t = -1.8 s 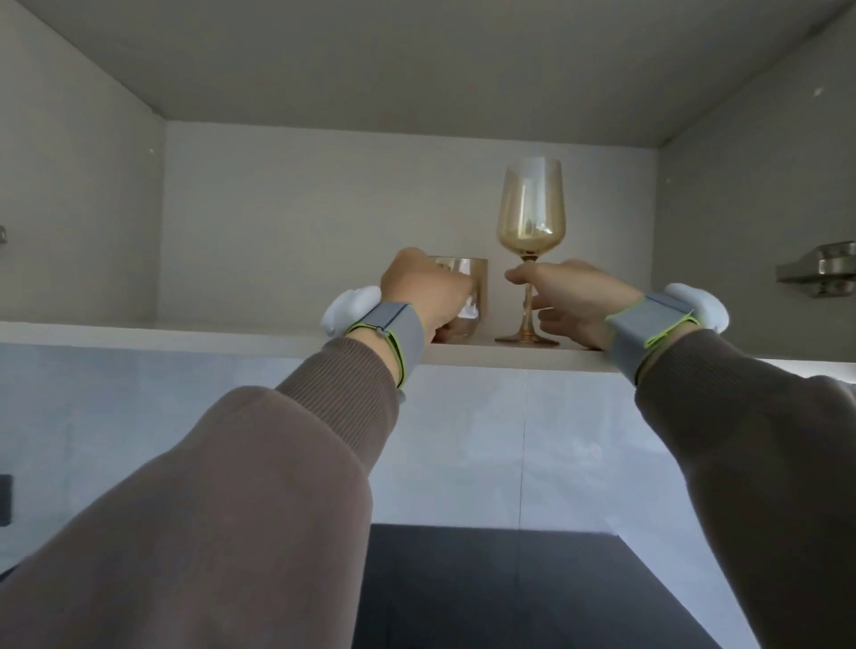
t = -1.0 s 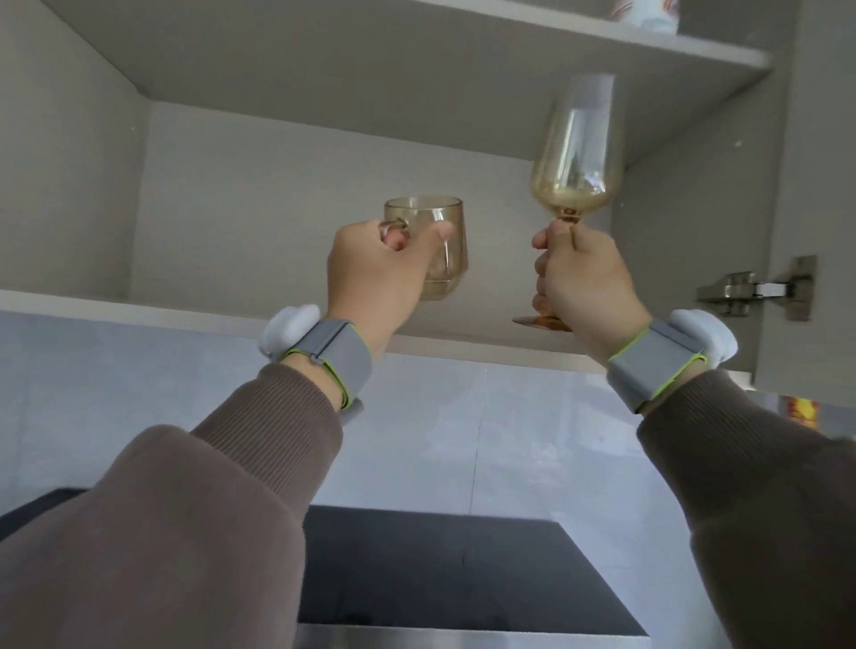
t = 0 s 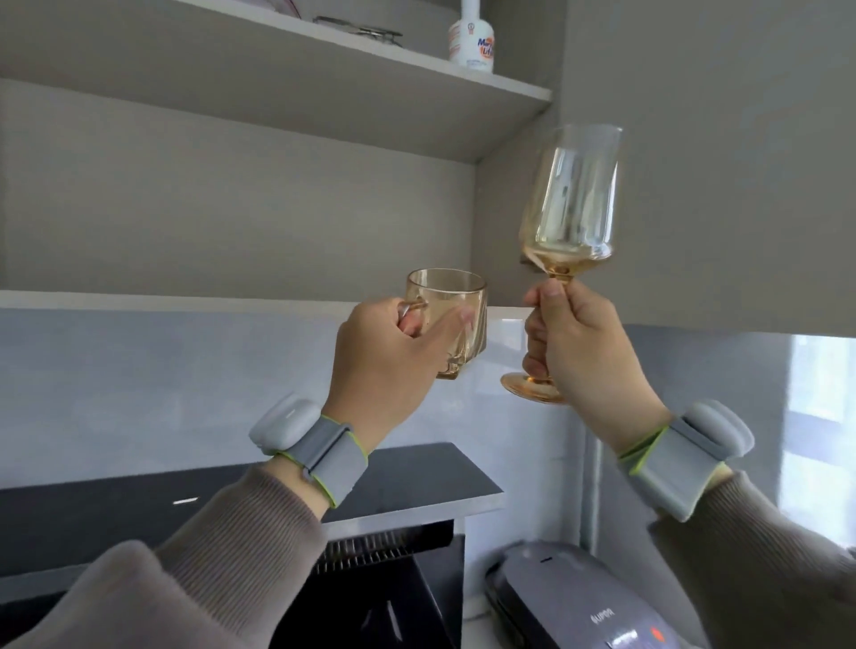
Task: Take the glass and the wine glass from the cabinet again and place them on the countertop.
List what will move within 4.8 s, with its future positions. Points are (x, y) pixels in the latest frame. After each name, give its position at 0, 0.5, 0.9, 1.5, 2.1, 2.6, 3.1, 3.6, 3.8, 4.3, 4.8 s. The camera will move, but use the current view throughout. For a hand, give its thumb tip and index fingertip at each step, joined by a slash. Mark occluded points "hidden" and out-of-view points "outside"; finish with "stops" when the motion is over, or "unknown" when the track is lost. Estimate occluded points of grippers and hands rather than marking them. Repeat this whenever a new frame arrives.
amber glass mug: (447, 318) (558, 414) hidden hidden hidden hidden hidden hidden hidden hidden hidden
amber wine glass: (566, 249) (827, 285) hidden hidden hidden hidden hidden hidden hidden hidden hidden
left hand: (465, 304)/(392, 340) (592, 378)/(466, 436) outside unknown
right hand: (549, 286)/(528, 312) (775, 353)/(725, 409) unknown

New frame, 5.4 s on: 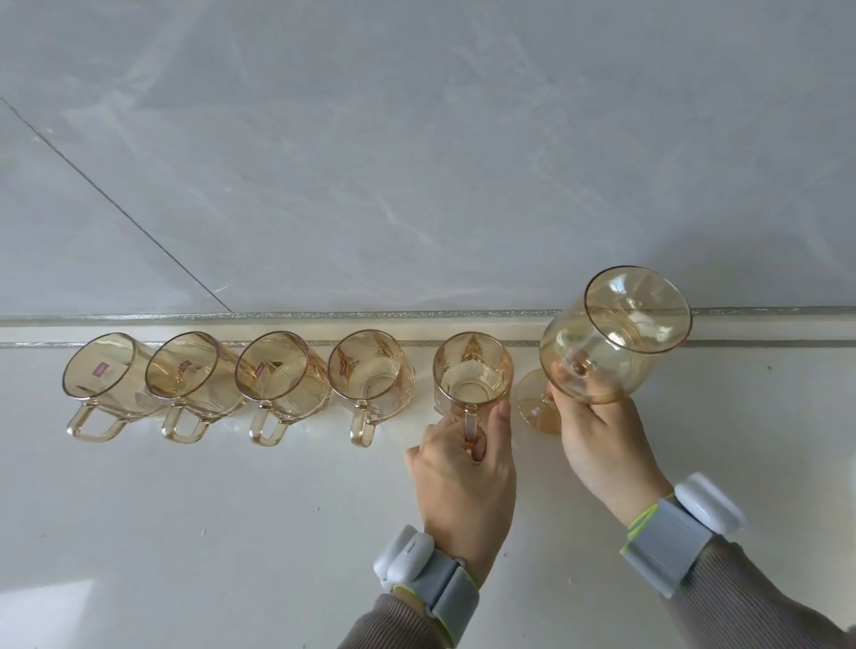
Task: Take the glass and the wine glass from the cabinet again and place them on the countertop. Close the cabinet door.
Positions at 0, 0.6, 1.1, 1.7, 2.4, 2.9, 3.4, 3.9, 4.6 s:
left hand: (503, 406)/(493, 465) (494, 413)/(484, 456) (487, 454)/(452, 437) (146, 531)/(262, 434) unknown
right hand: (551, 364)/(549, 397) (551, 365)/(548, 384) (543, 441)/(584, 426) (389, 504)/(436, 372) unknown

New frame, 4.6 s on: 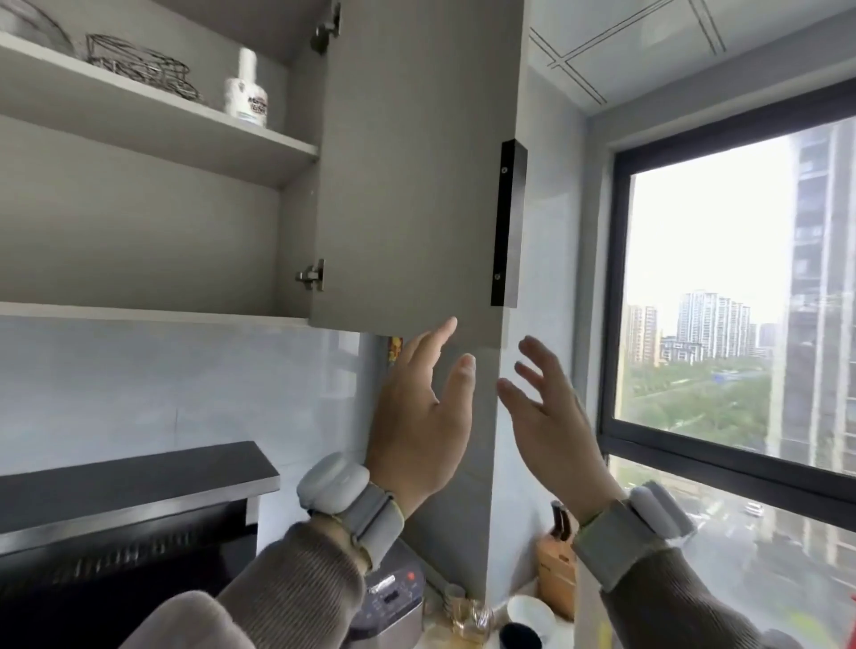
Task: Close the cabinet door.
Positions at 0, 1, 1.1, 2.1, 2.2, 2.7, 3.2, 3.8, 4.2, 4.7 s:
grey cabinet door with black handle: (417, 154) (329, 145) (286, 147) (168, 182) (163, 182) (131, 197) (19, 183) stops
left hand: (466, 354)/(458, 314) (340, 226)/(303, 177) (263, 205)/(236, 167) (10, 218)/outside (17, 221)/(11, 245) (24, 251)/(28, 229) (5, 256)/outside outside unknown
right hand: (502, 379)/(520, 332) (304, 374)/(318, 308) (251, 374)/(267, 293) (60, 374)/(44, 304) (64, 376)/(41, 306) (72, 376)/(37, 312) (56, 383)/(50, 317) outside outside unknown

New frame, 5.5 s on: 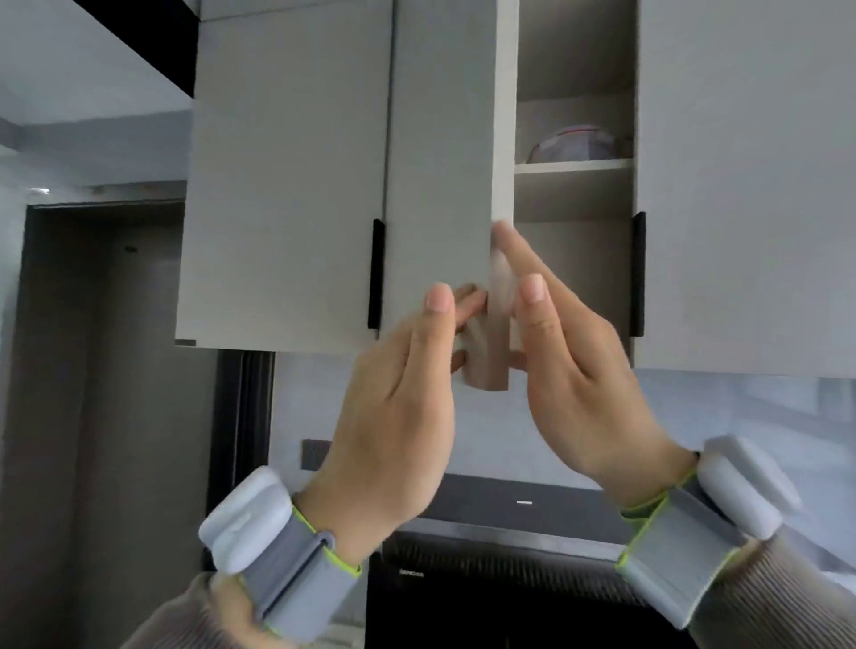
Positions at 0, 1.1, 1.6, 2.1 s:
plain grey cabinet door: (488, 181) (530, 234) (537, 252) (537, 252)
left hand: (445, 283)/(498, 286) (651, 392)/(641, 345) (642, 397)/(630, 356) (638, 399)/(626, 356)
right hand: (532, 279)/(504, 225) (649, 340)/(639, 302) (631, 353)/(624, 322) (630, 360)/(624, 328)

